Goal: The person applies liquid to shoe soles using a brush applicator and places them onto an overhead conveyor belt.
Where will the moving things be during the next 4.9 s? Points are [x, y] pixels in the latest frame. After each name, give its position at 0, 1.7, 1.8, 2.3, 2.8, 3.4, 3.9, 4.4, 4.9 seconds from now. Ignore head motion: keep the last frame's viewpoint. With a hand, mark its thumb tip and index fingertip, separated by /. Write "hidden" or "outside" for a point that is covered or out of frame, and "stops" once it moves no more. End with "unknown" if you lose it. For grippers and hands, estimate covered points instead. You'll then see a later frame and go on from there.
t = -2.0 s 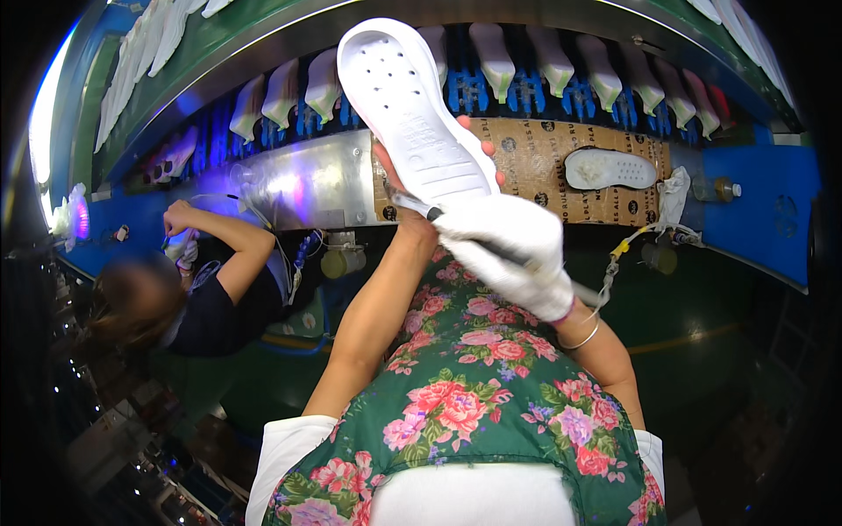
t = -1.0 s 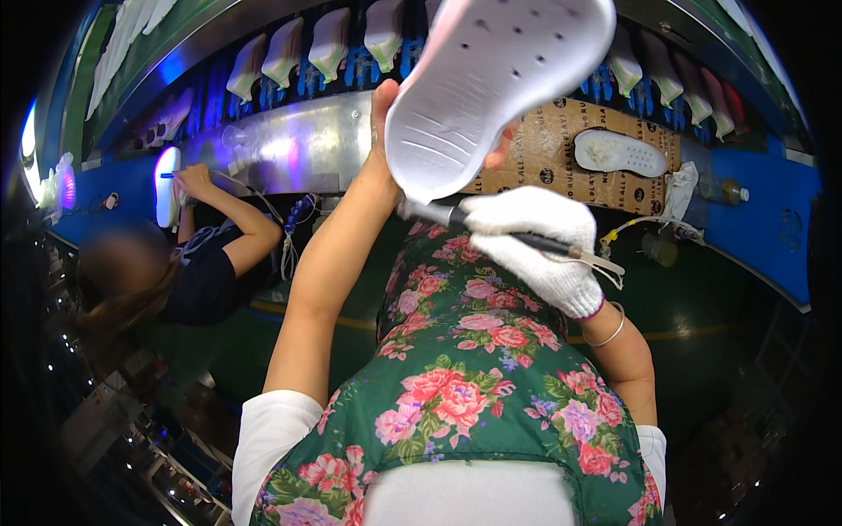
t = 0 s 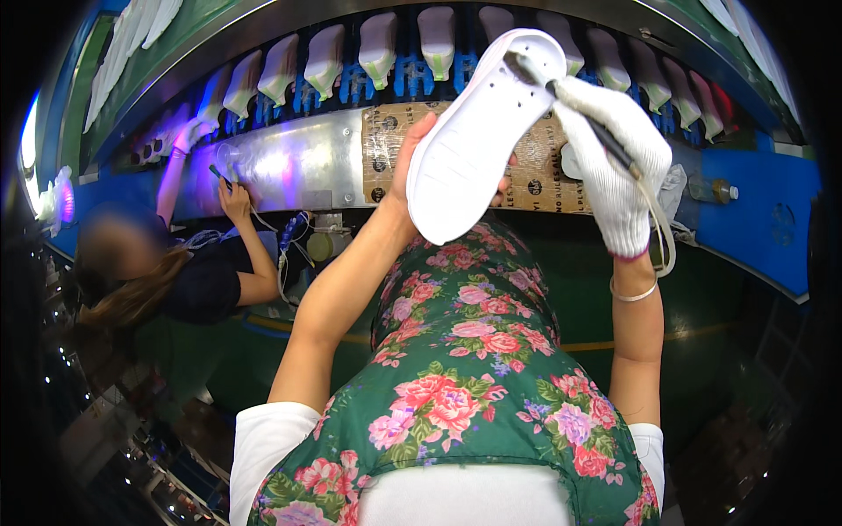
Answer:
brush applicator with black handle and tube: [574, 108] [590, 220] [592, 221] [724, 243] [750, 140] [720, 202] [665, 229] [598, 208] [548, 195]
white shoe sole: [476, 134] [461, 128] [469, 116] [578, 113] [566, 184] [562, 163] [559, 127] outside outside
left hand: [425, 109]/[504, 116] [365, 193]/[483, 114] [364, 189]/[497, 95] [511, 198]/[578, 122] [485, 260]/[558, 195] [483, 250]/[563, 165] [477, 222]/[555, 125] outside outside
right hand: [565, 111]/[566, 93] [607, 228]/[606, 212] [608, 232]/[608, 217] [740, 264]/[746, 241] [778, 187]/[765, 136] [742, 248]/[745, 217] [679, 251]/[680, 236] [620, 225]/[616, 210] [572, 204]/[568, 189]

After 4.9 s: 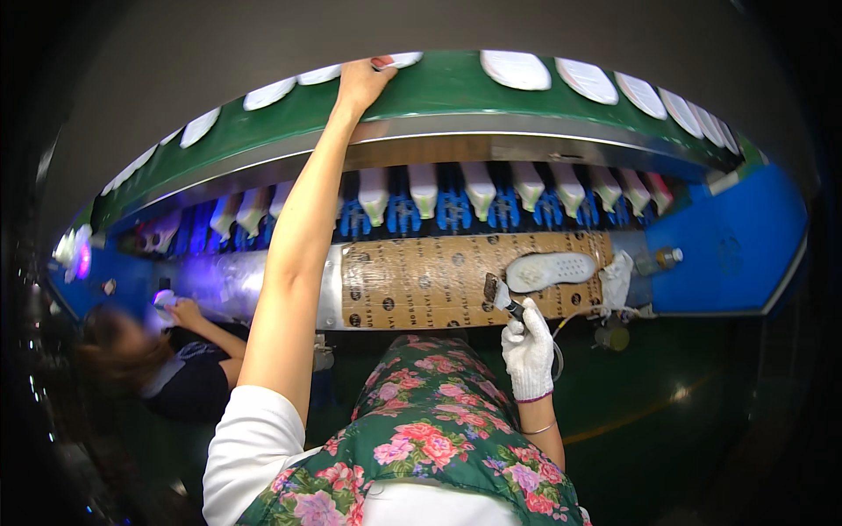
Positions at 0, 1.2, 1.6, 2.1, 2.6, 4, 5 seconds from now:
brush applicator with black handle and tube: [512, 306] [404, 284] [414, 267] [376, 302] [389, 289] [376, 324] [392, 336]
white shoe sole: [397, 59] [379, 302] [396, 289] [383, 280] [360, 270] [357, 239] [406, 288]
left hand: [401, 65]/[392, 54] [343, 286]/[416, 288] [355, 278]/[418, 259] [339, 275]/[395, 254] [308, 270]/[382, 245] [304, 224]/[387, 217] [432, 252]/[426, 271]
right hand: [532, 310]/[528, 300] [404, 293]/[403, 275] [409, 278]/[393, 264] [386, 314]/[369, 301] [392, 314]/[377, 298] [391, 345]/[371, 329] [397, 346]/[386, 334]

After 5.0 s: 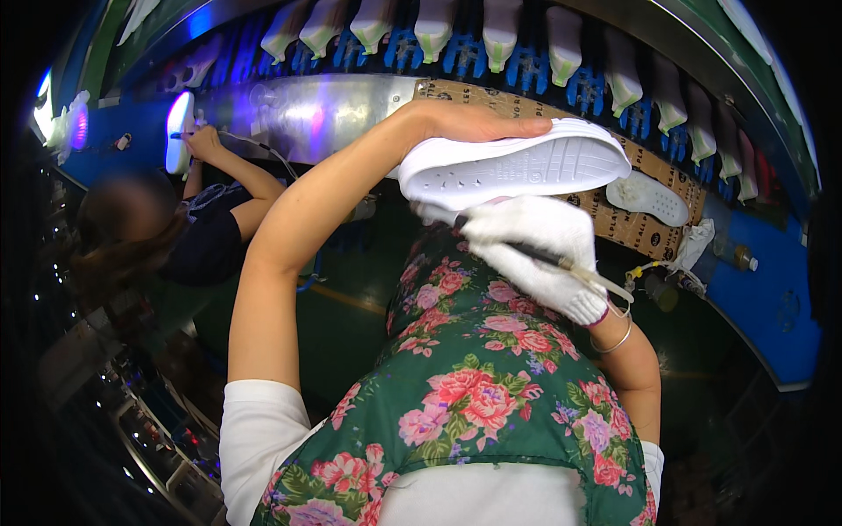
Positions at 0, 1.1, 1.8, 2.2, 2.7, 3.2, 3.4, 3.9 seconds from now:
brush applicator with black handle and tube: [484, 231] [573, 183] [556, 185] [564, 188] [547, 166] [544, 160] [537, 171] [538, 179]
white shoe sole: [516, 167] [518, 138] [493, 144] [505, 148] [524, 128] [533, 125] [532, 122] [521, 120]
left hand: [558, 129]/[525, 143] [510, 69]/[550, 130] [410, 121]/[482, 108] [427, 146]/[530, 133] [478, 157]/[548, 146] [477, 140]/[570, 143] [476, 138]/[575, 142] [453, 126]/[566, 135]
right hand: [485, 246]/[477, 229] [572, 194]/[575, 170] [547, 195]/[550, 171] [552, 204]/[560, 179] [543, 188]/[549, 150] [522, 204]/[552, 153] [513, 210]/[547, 156] [536, 197]/[548, 169]

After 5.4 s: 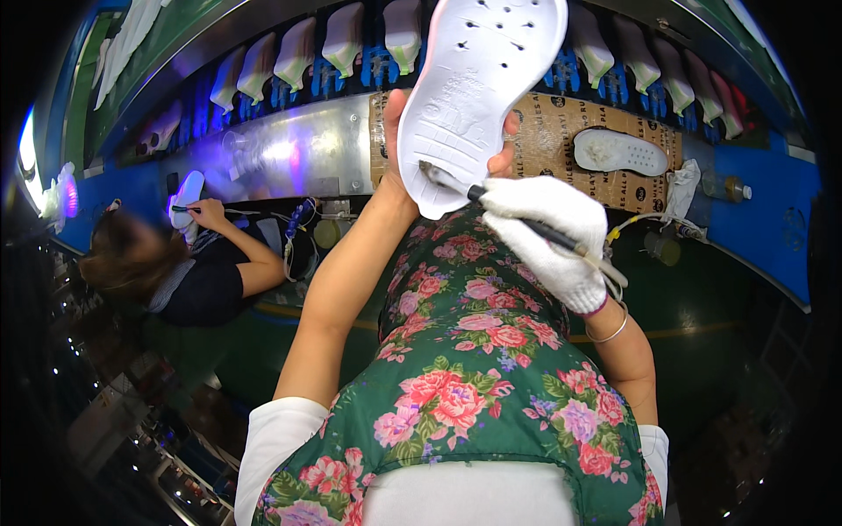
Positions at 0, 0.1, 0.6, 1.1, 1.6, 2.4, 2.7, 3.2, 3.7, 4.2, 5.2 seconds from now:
brush applicator with black handle and tube: [497, 204] [470, 234] [462, 250] [532, 168] [510, 218] [560, 211] [537, 212] [576, 174] [449, 160] [443, 137] [422, 185]
white shoe sole: [471, 95] [477, 95] [502, 106] [490, 99] [488, 124] hidden hidden hidden hidden hidden hidden
white shoe sole: hidden hidden hidden hidden outside outside outside [309, 99] [440, 203] [443, 168] [385, 132]
left hand: [379, 88]/[506, 89] [379, 83]/[512, 91] [402, 80]/[518, 97] [419, 75]/[506, 83] [424, 121]/[497, 122] outside outside [190, 103]/[199, 77] [381, 175]/[468, 179] [379, 152]/[461, 120] [316, 140]/[434, 122]
right hand: [488, 233]/[483, 213] [477, 255]/[468, 239] [475, 270]/[460, 251] [534, 181]/[534, 158] [517, 229]/[516, 210] [571, 215]/[573, 200] [549, 213]/[549, 199] [591, 187]/[589, 162] [452, 173]/[450, 149] [448, 158]/[422, 140] [427, 212]/[404, 199]

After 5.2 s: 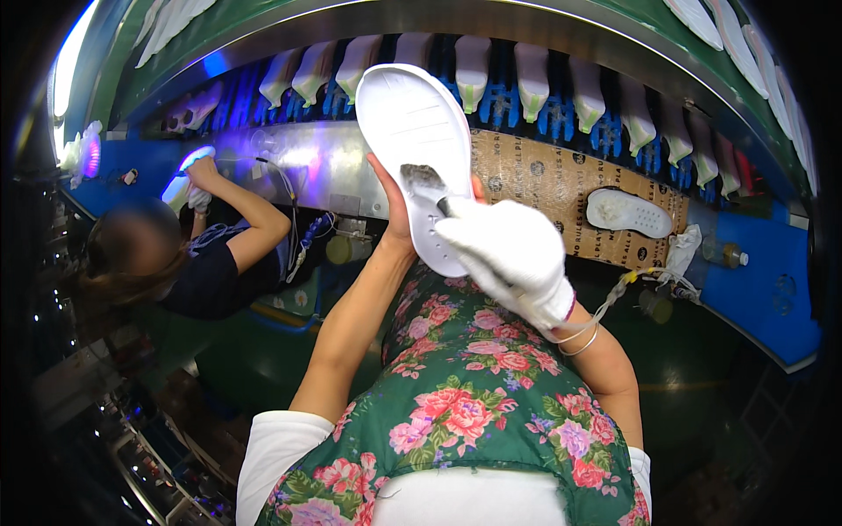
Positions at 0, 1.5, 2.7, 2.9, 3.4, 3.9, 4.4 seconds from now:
brush applicator with black handle and tube: [458, 221] [448, 272] [471, 257] [510, 222] [547, 193] [518, 205] [512, 197]
white shoe sole: [424, 164] [479, 140] [496, 171] [495, 158] [500, 177] [482, 183] [480, 187]
left hand: [358, 159]/[470, 163] [421, 91]/[507, 131] [533, 132]/[506, 153] [508, 103]/[518, 142] [503, 181]/[523, 171] [421, 195]/[485, 162] [432, 193]/[504, 169]
right hand: [457, 246]/[442, 231] [456, 288]/[443, 273] [474, 275]/[469, 257] [514, 233]/[514, 211] [546, 204]/[544, 185] [512, 217]/[513, 198] [508, 220]/[506, 193]

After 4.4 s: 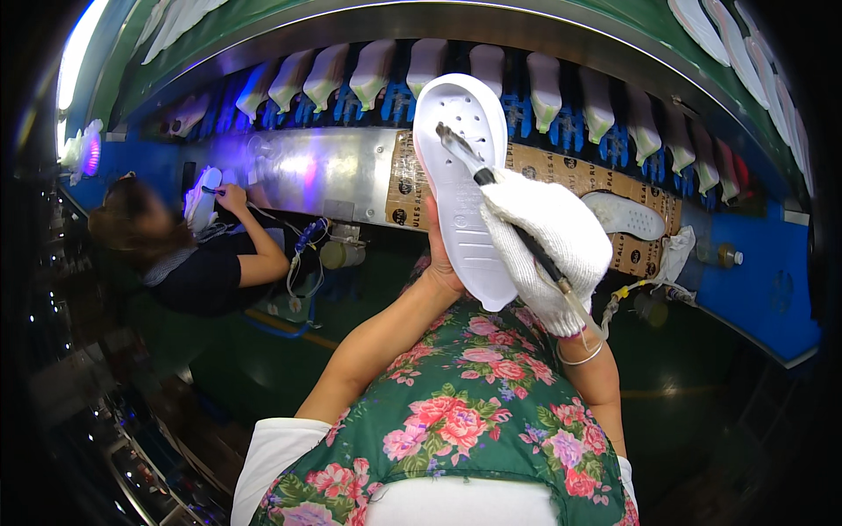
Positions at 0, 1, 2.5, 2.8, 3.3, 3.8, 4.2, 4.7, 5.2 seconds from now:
brush applicator with black handle and tube: [497, 195] [481, 213] [457, 289] [465, 262] [487, 244] [596, 179] [575, 262] [591, 271] [552, 266]
white shoe sole: [468, 191] [451, 166] [463, 131] [508, 150] [517, 146] [512, 191] [516, 158] [614, 46] [641, 2]
left hand: [419, 197]/[493, 173] [402, 179]/[487, 155] [373, 134]/[494, 139] [404, 129]/[512, 155] [427, 120]/[516, 135] [466, 172]/[522, 184] [451, 166]/[508, 160] outside/[645, 27] outside
right hand: [495, 219]/[491, 190] [473, 237]/[472, 209] [458, 299]/[451, 287] [470, 291]/[452, 273] [484, 270]/[484, 249] [587, 200]/[591, 183] [583, 271]/[582, 254] [600, 280]/[605, 268] [562, 268]/[563, 257]

